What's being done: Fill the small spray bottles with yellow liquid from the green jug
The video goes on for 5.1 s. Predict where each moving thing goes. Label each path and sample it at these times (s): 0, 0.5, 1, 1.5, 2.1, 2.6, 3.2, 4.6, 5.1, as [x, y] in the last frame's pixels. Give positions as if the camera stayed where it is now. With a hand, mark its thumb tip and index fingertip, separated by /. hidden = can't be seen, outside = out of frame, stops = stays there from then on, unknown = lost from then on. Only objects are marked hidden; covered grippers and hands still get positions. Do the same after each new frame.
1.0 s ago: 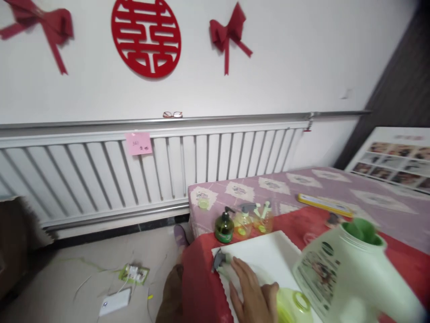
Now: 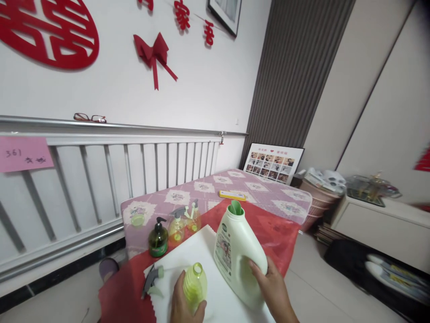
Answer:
large pale green jug: [239, 257] [239, 262] [218, 280] [208, 282] [209, 282] [206, 287] [211, 290] [217, 301] [215, 304]
translucent yellow spray bottle: [195, 285] [189, 281] [182, 281] [183, 281] [182, 281] [183, 281] [184, 283] stops
right hand: [249, 258]/[252, 255] [260, 242]/[260, 242] [257, 260]/[259, 262] [243, 256]/[251, 260] [244, 258]/[251, 256] [237, 252]/[252, 254] [238, 251]/[253, 250] stops

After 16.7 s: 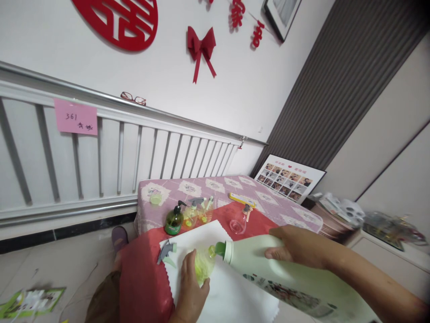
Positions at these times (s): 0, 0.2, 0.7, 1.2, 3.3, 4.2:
large pale green jug: [289, 277] [289, 277] [287, 282] [257, 244] [240, 237] [240, 237]
translucent yellow spray bottle: [204, 265] [204, 265] [204, 264] [202, 265] hidden [210, 284]
gray spray head with pale green trigger: [167, 252] [167, 252] [167, 252] hidden [260, 227] [222, 256]
right hand: [267, 253]/[276, 250] [267, 252]/[276, 251] [269, 257]/[277, 258] [263, 233]/[264, 234] [254, 226]/[256, 218] [225, 261]/[223, 257]

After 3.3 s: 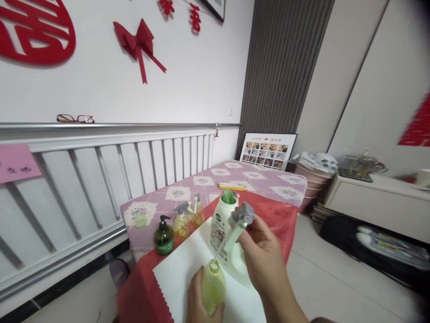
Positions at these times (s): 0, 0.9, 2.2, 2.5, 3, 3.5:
translucent yellow spray bottle: hidden [216, 293] [218, 283] [216, 286] stops
gray spray head with pale green trigger: [241, 220] [217, 260] [225, 261] [221, 263] [222, 266] [224, 270]
right hand: [230, 225]/[232, 213] [219, 268]/[217, 263] [217, 272]/[215, 259] [214, 272]/[211, 260] [215, 273]/[208, 265] [215, 279]/[210, 268]

